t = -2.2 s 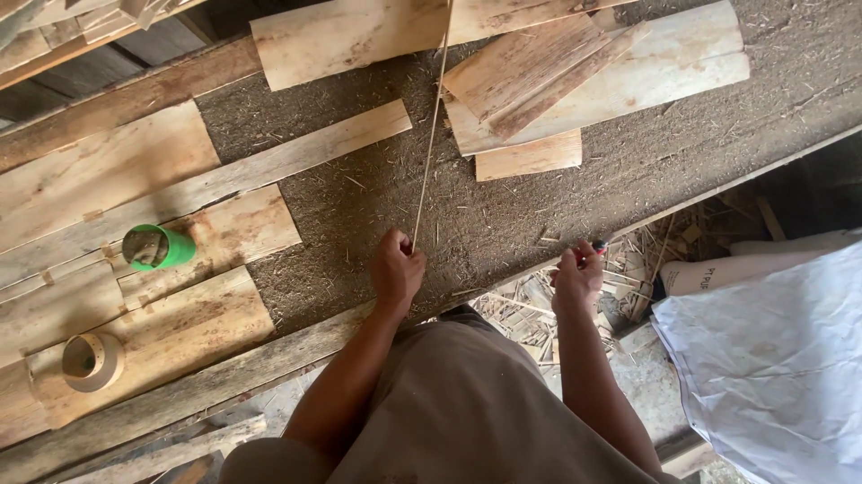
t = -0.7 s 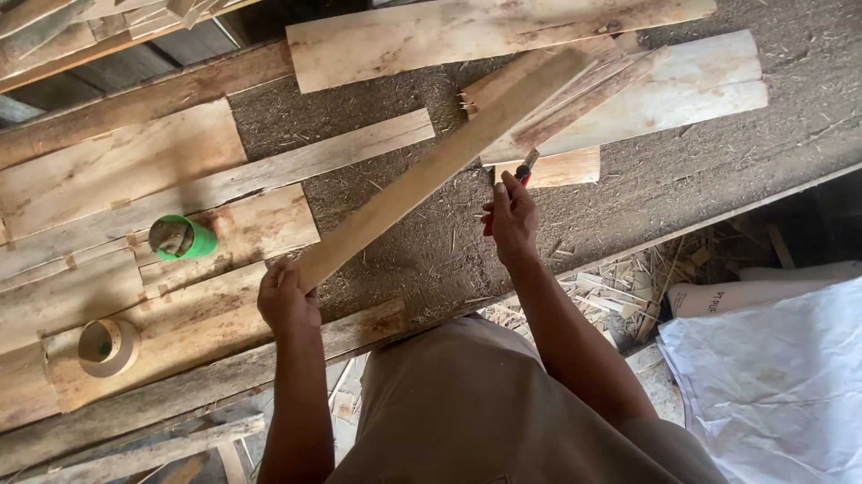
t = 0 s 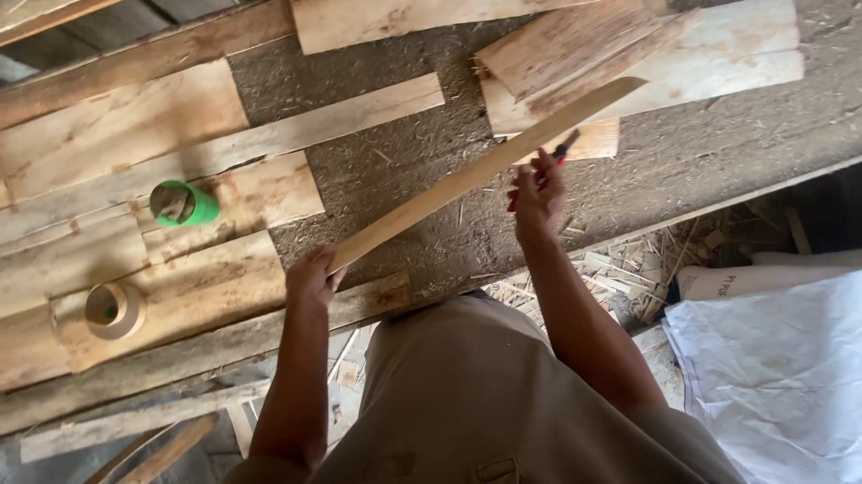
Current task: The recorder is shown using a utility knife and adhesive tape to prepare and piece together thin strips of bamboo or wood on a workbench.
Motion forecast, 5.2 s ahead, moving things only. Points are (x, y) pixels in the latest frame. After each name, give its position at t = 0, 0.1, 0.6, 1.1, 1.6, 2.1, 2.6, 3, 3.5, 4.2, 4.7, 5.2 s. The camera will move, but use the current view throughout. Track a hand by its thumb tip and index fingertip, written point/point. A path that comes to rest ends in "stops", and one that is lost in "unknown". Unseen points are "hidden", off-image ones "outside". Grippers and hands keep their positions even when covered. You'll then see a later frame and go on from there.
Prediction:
long narrow pale veneer strip: (485, 168) (503, 166) (530, 196) (540, 214) (554, 225) (554, 228) (550, 233) stops
red utility knife: (550, 161) (574, 160) (505, 182) (495, 199) (500, 212) stops
left hand: (328, 250)/(328, 246) (338, 245)/(339, 242) (377, 228)/(387, 228) (390, 251)/(398, 245) (402, 298)/(383, 289) (402, 290)/(389, 287) (404, 290)/(388, 287) (397, 288)/(390, 260) (397, 288)/(389, 261) (391, 284)/(391, 262) (398, 286)/(392, 264) (399, 287)/(393, 265)
right hand: (520, 168)/(533, 149) (535, 170)/(550, 149) (503, 227)/(500, 192) (506, 246)/(492, 209) (515, 259)/(499, 223) (521, 254)/(495, 223) (520, 249)/(497, 228) stops

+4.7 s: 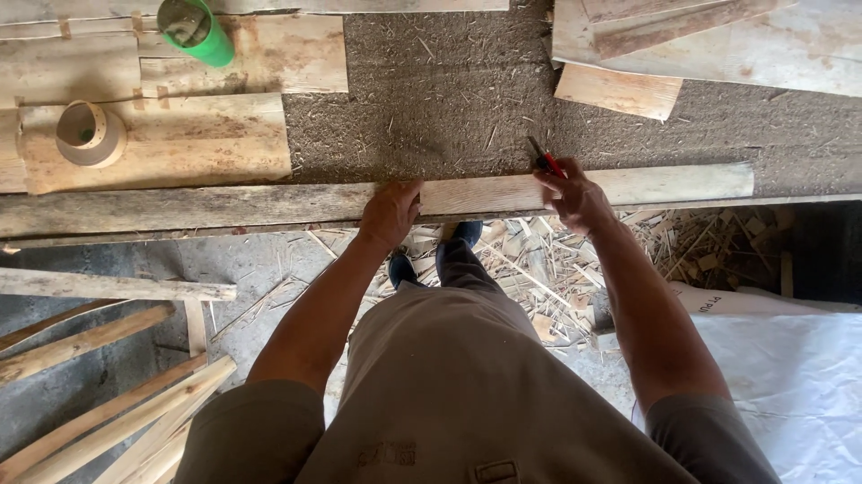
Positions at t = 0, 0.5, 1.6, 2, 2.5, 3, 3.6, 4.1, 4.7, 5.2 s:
red utility knife: (550, 163) (551, 163) (553, 159) (573, 114) (565, 11) (559, 21) (700, 28) (679, 13) outside outside
wide pale veneer sheet: (721, 46) (721, 46) (721, 46) (721, 46) (721, 46) (752, 33) outside outside stops
short wide brown veneer sheet: (646, 7) (646, 7) (646, 7) (646, 7) (646, 7) outside outside stops
short narrow brown veneer strip: (690, 23) (690, 23) (690, 23) (690, 23) (690, 23) (721, 11) outside outside stops
small rectangular veneer piece: (618, 91) (618, 91) (618, 91) (618, 91) (618, 91) (618, 91) (780, 64) (793, 42) stops
left hand: (419, 205)/(419, 181) (419, 207)/(420, 182) (483, 205)/(487, 185) (484, 203)/(487, 187) (492, 204)/(490, 192) (489, 208)/(489, 190) (484, 210)/(485, 187) (483, 206)/(484, 188) (476, 209)/(475, 190) (477, 214)/(478, 195)
right hand: (551, 201)/(535, 177) (553, 199)/(536, 176) (558, 194)/(540, 168) (570, 139)/(557, 128) (558, 66)/(563, 15) (565, 50)/(564, 38) (695, 54)/(694, 20) (684, 46)/(679, 20) outside outside

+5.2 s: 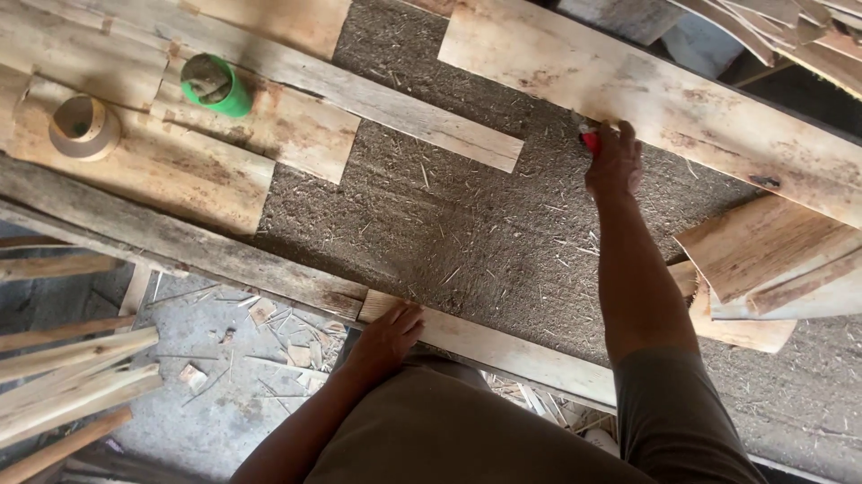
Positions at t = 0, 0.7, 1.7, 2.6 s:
long narrow pale veneer strip: (512, 355) (535, 355) (545, 357) (552, 344)
red utility knife: (590, 140) (788, 321) (812, 361) (773, 480)
wide pale veneer sheet: (815, 293) outside outside (803, 297)
short narrow brown veneer strip: (808, 282) outside outside hidden
left hand: (412, 340)/(420, 322) (427, 342)/(435, 328) (432, 345)/(443, 325) (437, 327)/(442, 313)
right hand: (600, 165)/(597, 127) (790, 309)/(795, 305) (801, 337)/(804, 339) (798, 461)/(793, 460)

